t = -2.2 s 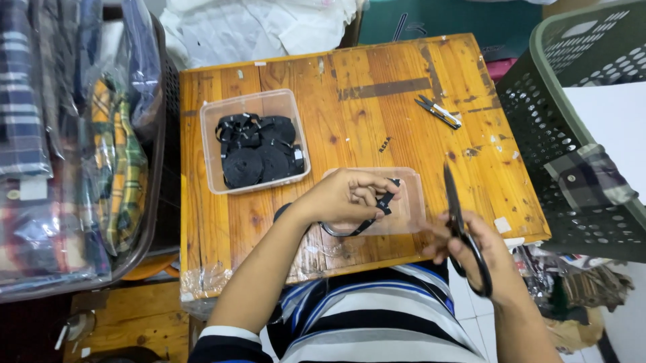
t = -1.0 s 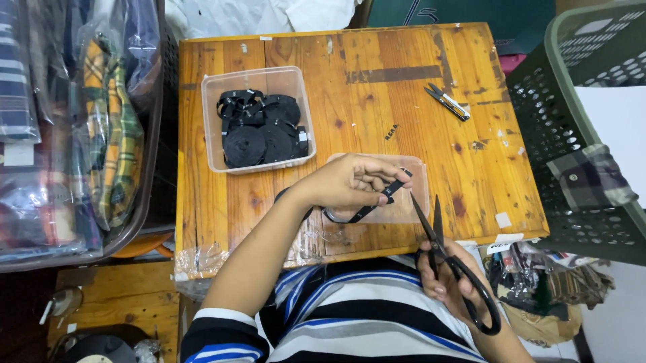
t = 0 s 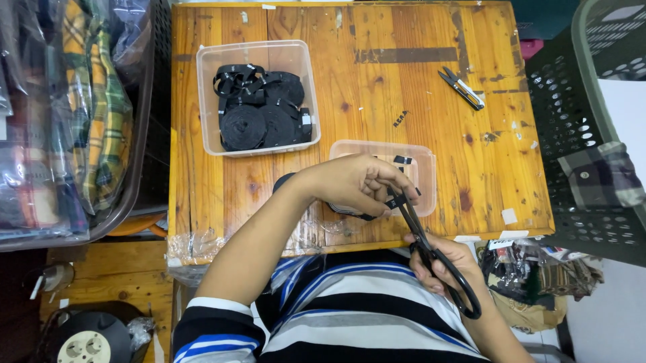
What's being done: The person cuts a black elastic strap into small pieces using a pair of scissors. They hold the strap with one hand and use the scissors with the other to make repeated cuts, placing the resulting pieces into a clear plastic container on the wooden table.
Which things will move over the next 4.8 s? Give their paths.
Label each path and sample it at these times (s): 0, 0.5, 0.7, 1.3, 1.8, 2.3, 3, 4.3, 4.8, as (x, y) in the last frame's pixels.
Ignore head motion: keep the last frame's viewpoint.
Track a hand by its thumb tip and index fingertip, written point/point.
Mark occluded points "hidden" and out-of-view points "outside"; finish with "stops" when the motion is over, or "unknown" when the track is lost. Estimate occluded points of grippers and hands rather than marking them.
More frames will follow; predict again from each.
large black scissors: (427, 249) (426, 248) (425, 248) (427, 248) (425, 247) (425, 247) (422, 245) (459, 210) (457, 188)
black elastic strap: (386, 207) (383, 210) (382, 211) (380, 212) (379, 212) (381, 213) (380, 213) (392, 206) (404, 201)
left hand: (385, 211)/(415, 202) (388, 215)/(414, 207) (387, 213)/(412, 208) (385, 214)/(411, 208) (385, 214)/(409, 209) (387, 219)/(411, 208) (382, 217)/(409, 207) (404, 216)/(430, 157) (409, 217)/(427, 171)
right hand: (433, 265)/(406, 239) (433, 264)/(407, 239) (431, 265)/(407, 241) (433, 264)/(408, 237) (431, 264)/(406, 237) (430, 263)/(407, 238) (428, 261)/(403, 236) (428, 222)/(441, 207) (415, 193)/(444, 173)

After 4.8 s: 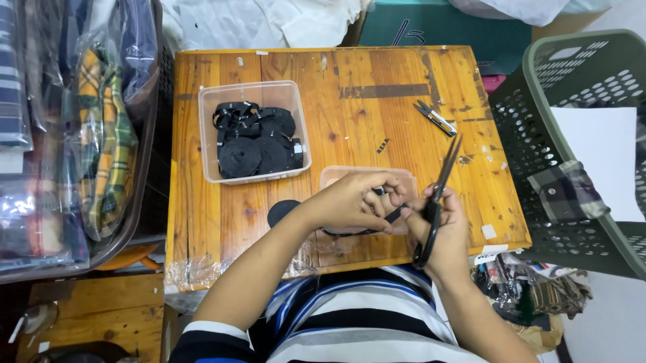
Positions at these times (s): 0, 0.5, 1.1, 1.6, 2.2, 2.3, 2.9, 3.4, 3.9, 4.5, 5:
large black scissors: (434, 205) (443, 194) (433, 265) (424, 261) (419, 258) (418, 259) (415, 258) (414, 257) (426, 254) (423, 211) (435, 200)
black elastic strap: (388, 219) (385, 218) (374, 220) (373, 226) (372, 231) (372, 231) (371, 232) (370, 232) (347, 225) (377, 224) (385, 220)
left hand: (393, 232)/(406, 190) (386, 239)/(401, 204) (378, 236)/(401, 206) (375, 243)/(400, 214) (373, 246)/(401, 220) (373, 249)/(400, 222) (374, 249)/(400, 223) (375, 247)/(400, 221) (361, 224)/(371, 163) (387, 237)/(406, 157) (394, 230)/(404, 167)
right hand: (397, 211)/(422, 192) (413, 198)/(432, 182) (452, 284)/(416, 267) (445, 274)/(404, 262) (434, 271)/(400, 264) (435, 272)/(401, 266) (430, 268)/(398, 266) (429, 267)/(399, 266) (457, 275)/(409, 259) (394, 229)/(407, 209) (400, 212)/(419, 194)

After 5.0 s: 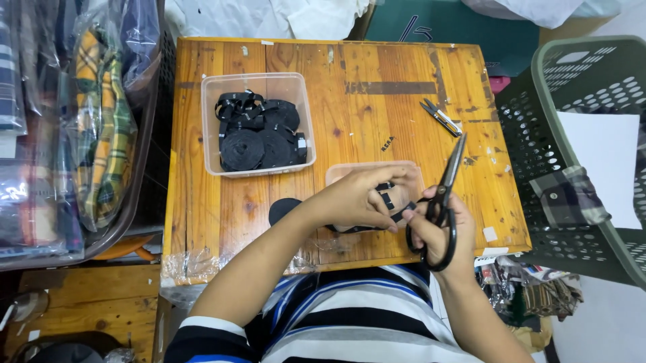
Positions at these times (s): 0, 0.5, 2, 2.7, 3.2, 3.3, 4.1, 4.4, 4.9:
large black scissors: (441, 202) (447, 194) (432, 262) (429, 261) (425, 256) stops
black elastic strap: (390, 220) (385, 221) (376, 230) (372, 231) (370, 233) (370, 232) (369, 234) stops
shallow clear plastic container: (374, 197) (385, 192) (363, 213) stops
left hand: (400, 231)/(411, 167) (383, 240)/(400, 211) (375, 243)/(411, 216) (378, 240)/(412, 211) (377, 241)/(410, 214) (377, 242)/(410, 213) (375, 244)/(409, 214) (375, 242)/(408, 216) (369, 238)/(405, 209)
right hand: (405, 213)/(425, 195) (419, 204)/(431, 190) (453, 281)/(413, 262) (450, 284)/(408, 260) (448, 271)/(406, 259) (449, 272)/(407, 259) (464, 282)/(406, 258) (453, 276)/(408, 260) (430, 272)/(405, 261)

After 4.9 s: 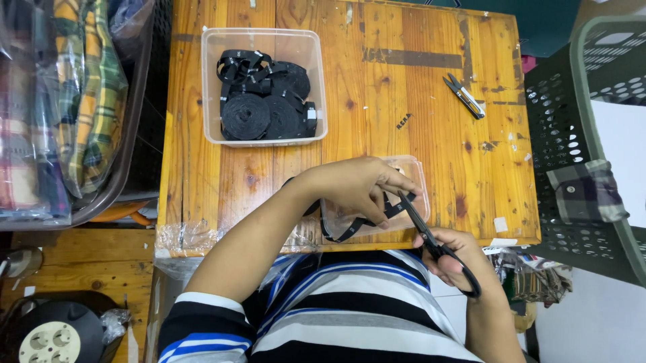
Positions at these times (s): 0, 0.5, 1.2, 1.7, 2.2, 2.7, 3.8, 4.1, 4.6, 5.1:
large black scissors: (433, 243) (453, 232) (458, 185) (467, 177) (475, 248) (446, 246) (439, 243) stops
black elastic strap: (376, 217) (365, 212) (391, 206) (390, 205) (384, 205) (384, 209) (381, 213) stops
left hand: (381, 222)/(422, 194) (384, 217)/(408, 140) (401, 217)/(435, 148) (392, 221)/(417, 190) (390, 217)/(428, 184) (389, 221)/(427, 195) stops
right hand: (442, 262)/(414, 247) (465, 245)/(433, 231) (418, 195)/(440, 176) (426, 186)/(447, 170) (471, 275)/(450, 240) (452, 259)/(423, 240) (447, 257)/(417, 246) stops

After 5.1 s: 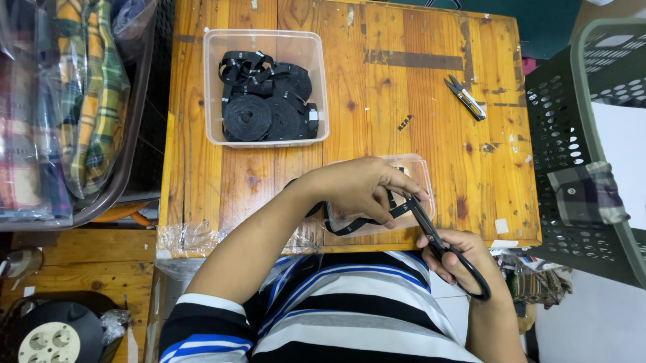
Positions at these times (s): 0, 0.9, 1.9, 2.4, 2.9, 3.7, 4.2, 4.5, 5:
large black scissors: (438, 245) (435, 242) (463, 215) (459, 196) (473, 177) (464, 218) (449, 247) (444, 243) (440, 242)
black elastic strap: (381, 216) (380, 216) (384, 217) (390, 213) (395, 209) (402, 194) (401, 203) stops
shallow clear plastic container: (380, 196) (380, 196) (380, 196) (377, 187) (381, 184) (388, 178) stops
left hand: (391, 227)/(427, 201) (388, 224)/(426, 200) (400, 227)/(433, 145) (406, 227)/(436, 152) (403, 225)/(431, 193) (395, 210)/(423, 179) (395, 220)/(433, 188) (393, 223)/(433, 193) (392, 221)/(432, 195)
right hand: (447, 258)/(418, 247) (442, 256)/(415, 246) (434, 222)/(444, 207) (418, 204)/(442, 187) (434, 184)/(454, 170) (449, 223)/(446, 208) (460, 273)/(428, 244) (457, 266)/(422, 241) (454, 262)/(419, 241)

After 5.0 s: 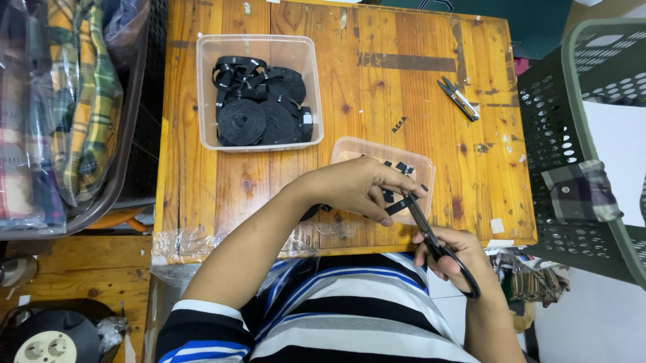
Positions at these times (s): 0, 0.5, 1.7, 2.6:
large black scissors: (435, 244) (434, 244) (448, 237) (453, 177)
black elastic strap: (392, 210) (391, 210) (373, 192) (401, 194)
left hand: (386, 223)/(425, 197) (386, 225)/(425, 199) (371, 206)/(394, 149) (403, 211)/(434, 156)
right hand: (448, 263)/(414, 242) (449, 261)/(413, 245) (472, 267)/(430, 238) (416, 188)/(434, 171)

